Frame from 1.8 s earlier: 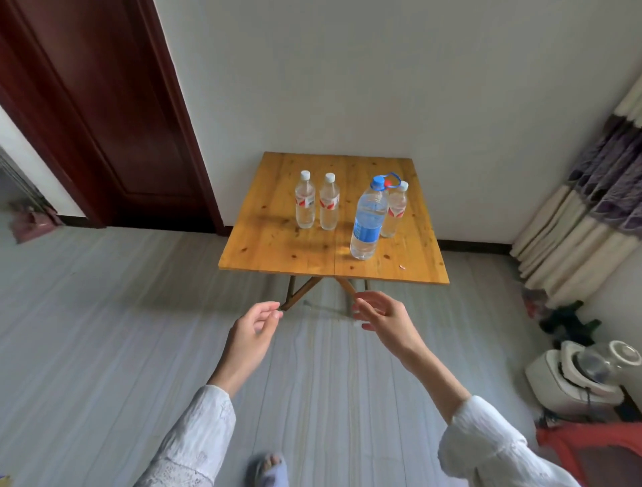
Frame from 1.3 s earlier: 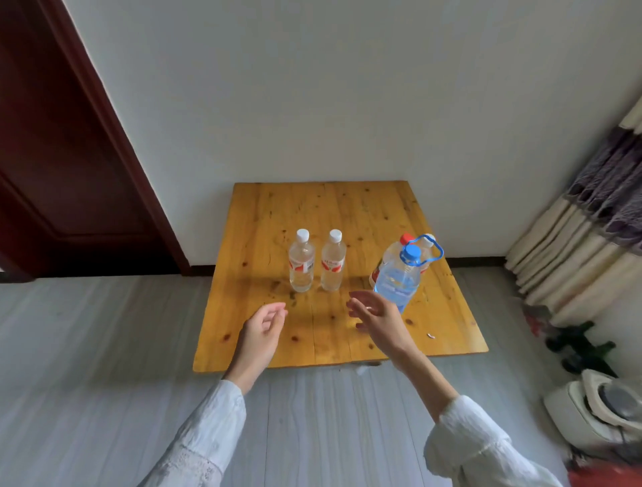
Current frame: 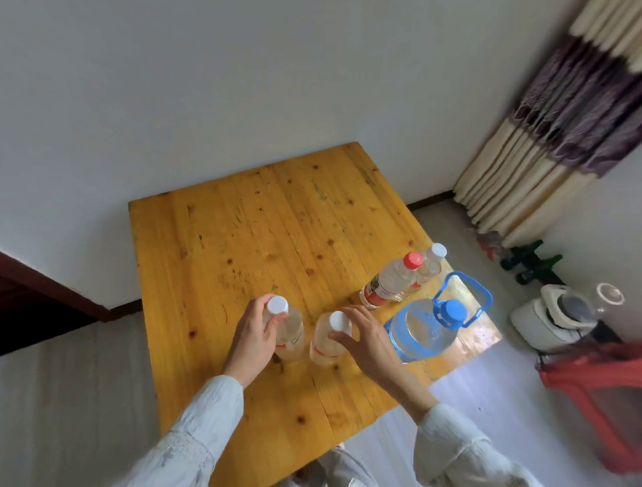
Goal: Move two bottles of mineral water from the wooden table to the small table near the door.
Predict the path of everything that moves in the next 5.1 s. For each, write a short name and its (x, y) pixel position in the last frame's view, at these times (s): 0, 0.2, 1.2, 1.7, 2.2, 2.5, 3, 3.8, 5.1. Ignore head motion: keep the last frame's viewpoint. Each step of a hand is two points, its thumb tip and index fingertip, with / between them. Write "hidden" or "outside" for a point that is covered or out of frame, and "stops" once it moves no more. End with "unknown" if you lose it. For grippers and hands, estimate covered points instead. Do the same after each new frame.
small white-capped water bottle: (287, 330) (304, 360) outside hidden hidden hidden hidden hidden hidden
small white-capped water bottle: (330, 338) (352, 381) hidden hidden hidden hidden hidden hidden hidden
left hand: (282, 312)/(277, 295) (311, 337)/(307, 315) unknown
right hand: (328, 328)/(336, 307) (352, 365)/(362, 349) unknown

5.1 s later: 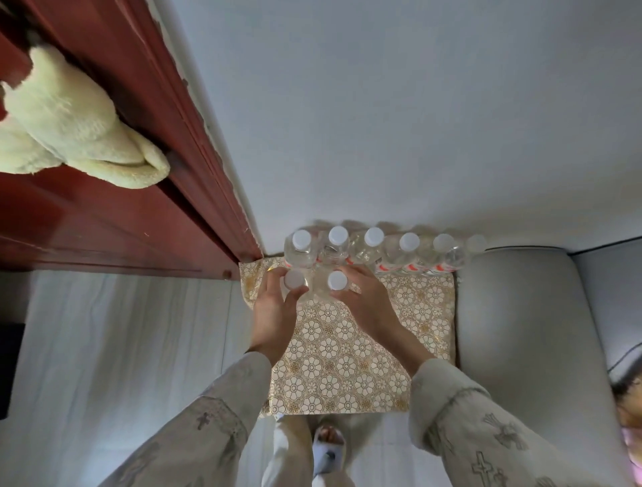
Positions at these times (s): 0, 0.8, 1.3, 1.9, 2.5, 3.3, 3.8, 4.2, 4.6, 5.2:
left hand: (303, 284)/(289, 270) (308, 294)/(283, 262) outside unknown
right hand: (332, 289)/(332, 268) (333, 292)/(348, 251) outside unknown

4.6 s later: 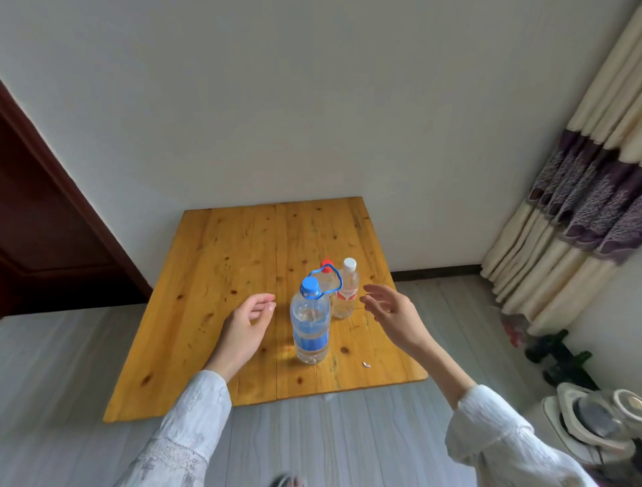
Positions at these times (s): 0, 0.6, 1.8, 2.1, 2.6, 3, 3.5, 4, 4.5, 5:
small red-capped water bottle: (325, 281) (322, 280) (529, 383) outside hidden hidden hidden hidden hidden hidden
small white-capped water bottle: (345, 289) (347, 281) (622, 474) hidden hidden hidden hidden hidden hidden hidden
left hand: (272, 305)/(278, 298) (325, 270)/(328, 258) (583, 375)/(603, 359) unknown
right hand: (363, 295)/(362, 286) (345, 271)/(356, 259) outside unknown

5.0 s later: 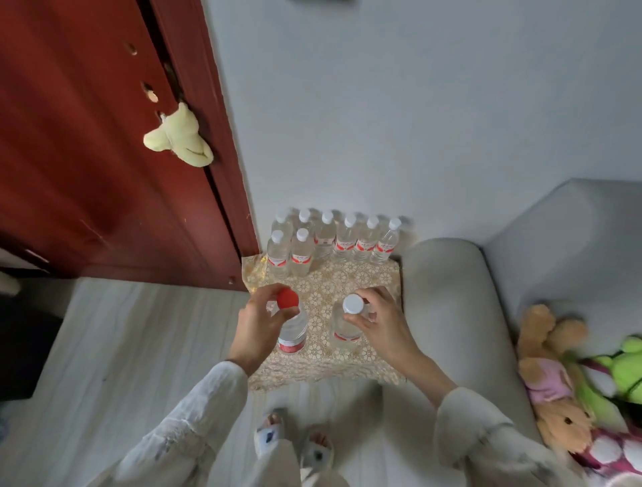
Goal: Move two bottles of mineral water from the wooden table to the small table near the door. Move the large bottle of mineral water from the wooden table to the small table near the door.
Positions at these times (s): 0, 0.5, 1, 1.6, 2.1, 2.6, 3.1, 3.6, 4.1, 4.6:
small red-capped water bottle: (291, 321) (318, 273) (328, 258) stops
small white-capped water bottle: (349, 321) (346, 256) (351, 236) (355, 233) (353, 242) hidden hidden hidden hidden hidden
left hand: (297, 308)/(293, 287) (323, 261)/(322, 248) (333, 247)/(333, 236) (336, 241)/(327, 225) (272, 298)/(267, 292) outside unknown
right hand: (343, 315)/(349, 297) (346, 262)/(350, 252) (350, 245)/(350, 238) (347, 243)/(354, 227) (305, 268)/(306, 258) outside unknown

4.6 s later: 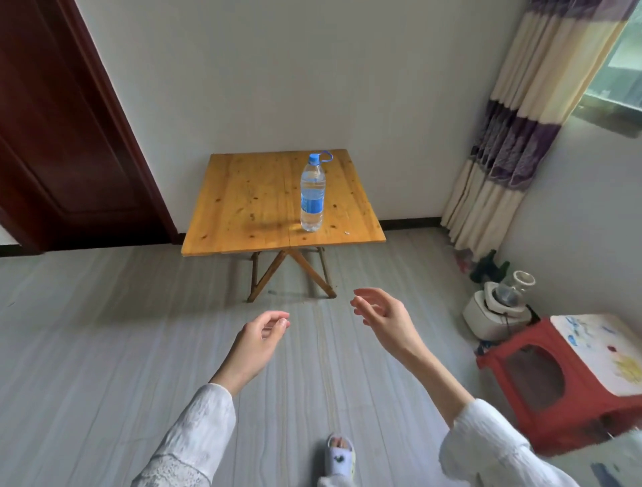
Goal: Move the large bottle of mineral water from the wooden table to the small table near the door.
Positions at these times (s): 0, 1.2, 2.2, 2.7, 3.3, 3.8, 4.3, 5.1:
large water bottle with blue cap and handle: (313, 194) (312, 187) (321, 174) (381, 191) outside hidden hidden hidden
left hand: (284, 320)/(292, 316) (309, 182)/(303, 176) (320, 162)/(318, 160) (381, 178)/(392, 172) (619, 471)/outside unknown
right hand: (354, 296)/(352, 292) (312, 188)/(325, 182) (323, 170)/(333, 167) (381, 188)/(400, 182) outside unknown

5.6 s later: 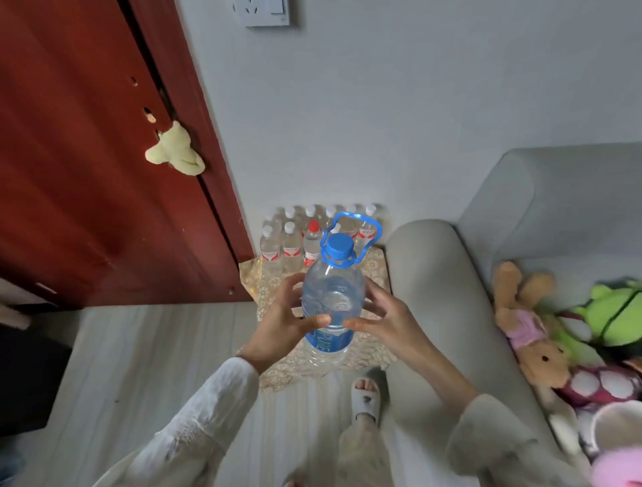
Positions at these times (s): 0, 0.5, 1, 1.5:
large water bottle with blue cap and handle: (332, 299) (367, 238) (365, 236) (364, 235)
left hand: (329, 319)/(314, 277) (369, 257)/(357, 227) (369, 251)/(352, 229) (368, 246)/(345, 224)
right hand: (341, 325)/(347, 275) (377, 253)/(375, 231) (373, 248)/(370, 225) (376, 241)/(371, 226)

